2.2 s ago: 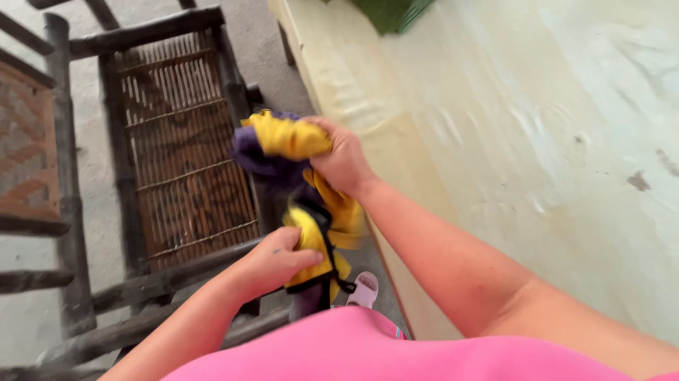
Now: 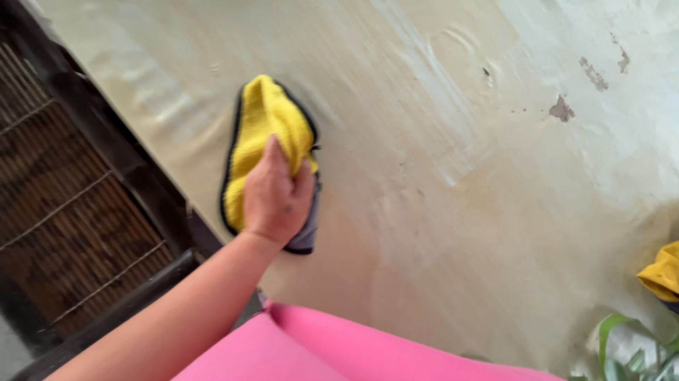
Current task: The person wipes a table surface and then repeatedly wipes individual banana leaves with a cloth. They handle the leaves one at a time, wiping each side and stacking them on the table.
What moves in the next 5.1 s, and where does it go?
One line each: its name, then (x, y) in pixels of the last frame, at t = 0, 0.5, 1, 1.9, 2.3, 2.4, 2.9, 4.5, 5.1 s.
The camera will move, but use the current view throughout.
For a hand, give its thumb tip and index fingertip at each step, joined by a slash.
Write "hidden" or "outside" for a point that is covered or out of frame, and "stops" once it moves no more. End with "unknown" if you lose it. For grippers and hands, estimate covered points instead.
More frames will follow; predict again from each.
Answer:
small yellow and grey cloth: (272, 159) (272, 138) (241, 156) (278, 187) (272, 206) (273, 209) (293, 199) outside outside
large purple and yellow rag: hidden (407, 138) (596, 212) (674, 294) outside (633, 268) (378, 234) hidden (488, 149)
left hand: (306, 163)/(281, 135) (285, 131)/(257, 97) (246, 154)/(234, 124) (288, 180)/(283, 153) (273, 189)/(274, 167) (270, 188)/(270, 164) (294, 176)/(294, 153) outside outside

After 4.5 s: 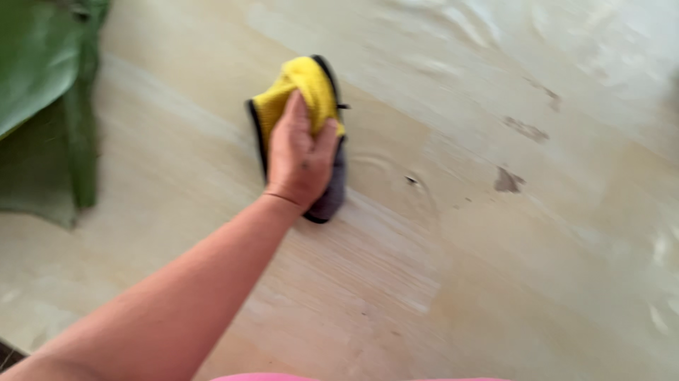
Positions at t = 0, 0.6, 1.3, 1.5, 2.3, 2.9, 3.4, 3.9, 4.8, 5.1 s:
small yellow and grey cloth: (302, 132) (289, 102) (334, 229) (358, 228) (374, 246) (517, 290) (519, 278) (502, 278) (432, 239) (441, 254)
large purple and yellow rag: hidden (466, 197) (470, 259) (554, 371) (520, 376) outside outside outside (549, 343) outside
left hand: (331, 118)/(314, 86) (320, 105)/(299, 76) (352, 251)/(355, 213) (378, 255)/(384, 218) (399, 270)/(403, 235) (553, 320)/(559, 286) (565, 323)/(565, 285) (532, 292)/(533, 256) (448, 259)/(458, 222) (468, 275)/(474, 236)

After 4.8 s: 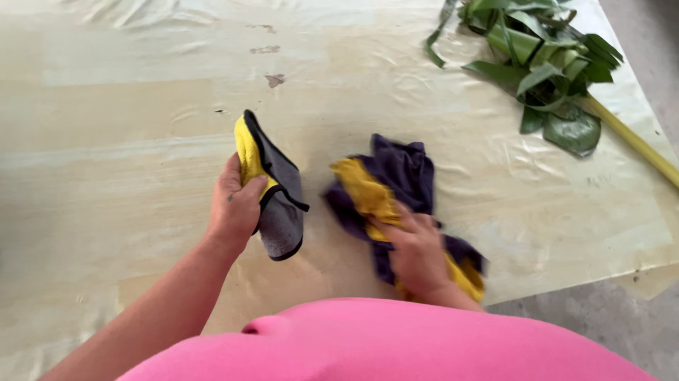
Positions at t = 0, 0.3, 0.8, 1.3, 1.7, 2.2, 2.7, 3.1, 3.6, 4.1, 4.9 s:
small yellow and grey cloth: (269, 182) (272, 186) (269, 198) (289, 186) (326, 146) (194, 132) (142, 247) (210, 192) (135, 223) (288, 89) (116, 119)
large purple and yellow rag: (401, 212) (610, 221) (534, 252) stops
rounded banana leaf piece: hidden hidden outside outside outside (143, 227) (50, 256) (50, 256) (50, 256) (58, 259) (36, 222)
narrow creased banana leaf piece: hidden hidden hidden outside outside (109, 154) (75, 156) stops
left hand: (262, 180)/(259, 151) (268, 179)/(264, 151) (153, 216)/(118, 191) outside (23, 204)/(44, 203) (175, 274)/(175, 241) (148, 296)/(139, 264) (154, 291)/(142, 252) (150, 292)/(135, 250) (147, 286)/(142, 259) (103, 231)/(96, 218)
right hand: (414, 239)/(401, 225) (572, 205)/(596, 187) (320, 170)/(324, 157) (262, 224)/(267, 185) (330, 143)/(327, 136) (208, 127)/(198, 117) (145, 261)/(124, 224) (199, 206)/(189, 177) (141, 237)/(123, 207) (285, 67)/(295, 67) (131, 100)/(132, 96)

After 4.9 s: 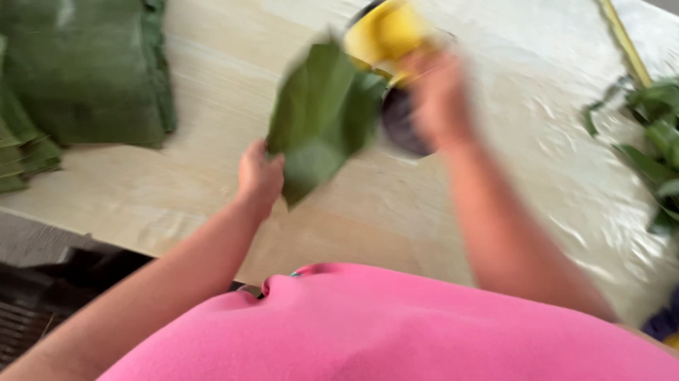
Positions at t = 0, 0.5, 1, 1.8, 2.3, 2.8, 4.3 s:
small yellow and grey cloth: (398, 69) (307, 127) (272, 155) (278, 111) (373, 89) (410, 222) (394, 156)
rounded banana leaf piece: (318, 122) (294, 143) (305, 132) (298, 143) (301, 136) (330, 131) (538, 102)
narrow creased banana leaf piece: (327, 83) (327, 83) (327, 83) (327, 83) (327, 83) (338, 81) (325, 119)
left hand: (283, 153)/(277, 139) (270, 179)/(267, 171) (272, 178)/(270, 166) (270, 175)/(268, 164) (273, 173)/(267, 160) (300, 131)/(297, 106) (299, 189)/(300, 179)
right hand: (421, 59)/(412, 56) (303, 143)/(291, 114) (297, 140)/(285, 124) (301, 104)/(284, 90) (381, 99)/(370, 76) (402, 155)/(392, 156) (390, 158)/(382, 131)

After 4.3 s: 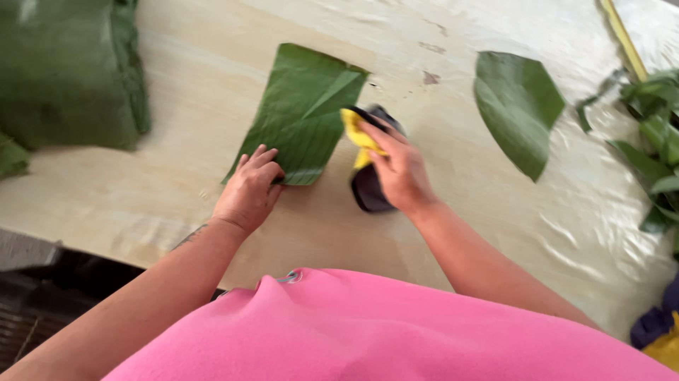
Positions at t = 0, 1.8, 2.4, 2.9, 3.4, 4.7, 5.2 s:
small yellow and grey cloth: (371, 153) (273, 120) (356, 77) (282, 113) (409, 105) (367, 166) (367, 166)
narrow creased banana leaf piece: (302, 114) (269, 123) (250, 118) (252, 116) (252, 124) (579, 24) (530, 88)
left hand: (278, 187)/(279, 177) (239, 171)/(233, 166) (238, 169)/(233, 163) (242, 171)/(239, 164) (243, 173)/(239, 165) (352, 161)/(348, 152) (233, 132)/(224, 113)
right hand: (370, 154)/(361, 127) (294, 126)/(276, 107) (358, 59)/(352, 44) (263, 147)/(253, 120) (408, 95)/(414, 85) (619, 29)/outside (517, 124)/(550, 106)

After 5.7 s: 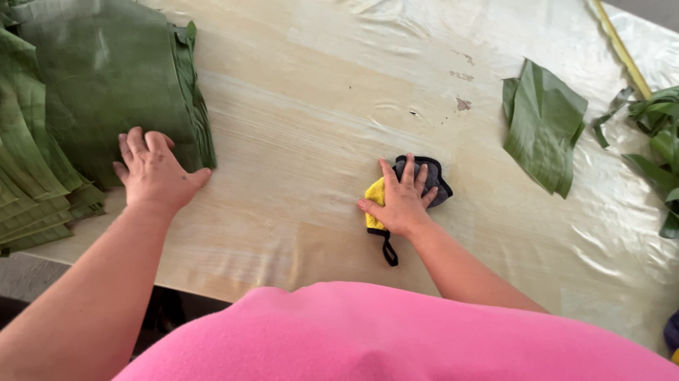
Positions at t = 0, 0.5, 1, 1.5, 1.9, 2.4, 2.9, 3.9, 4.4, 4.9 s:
small yellow and grey cloth: (405, 193) (405, 193) (419, 199) (450, 158) (397, 132) (367, 147) (347, 144) (508, 143) (504, 164) (500, 162)
wide rectangular banana leaf piece: (106, 90) (107, 84) (201, 77) (383, 145) (394, 145) (394, 145) (394, 145) (398, 155) (389, 130) (450, 45)
left hand: (206, 176)/(166, 145) (161, 140)/(160, 147) (284, 118)/(284, 124) (362, 235)/(356, 189) (355, 224)/(328, 169) (357, 229)/(330, 170) (356, 231)/(322, 167) (336, 191)/(323, 164) (328, 106)/(322, 104) (407, 53)/(402, 47)
right hand: (358, 205)/(384, 158) (371, 208)/(395, 163) (386, 213)/(416, 169) (444, 168)/(452, 132) (387, 164)/(395, 129) (376, 183)/(361, 165) (366, 183)/(345, 164) (504, 162)/(508, 144) (487, 182)/(496, 170) (486, 186)/(494, 175)

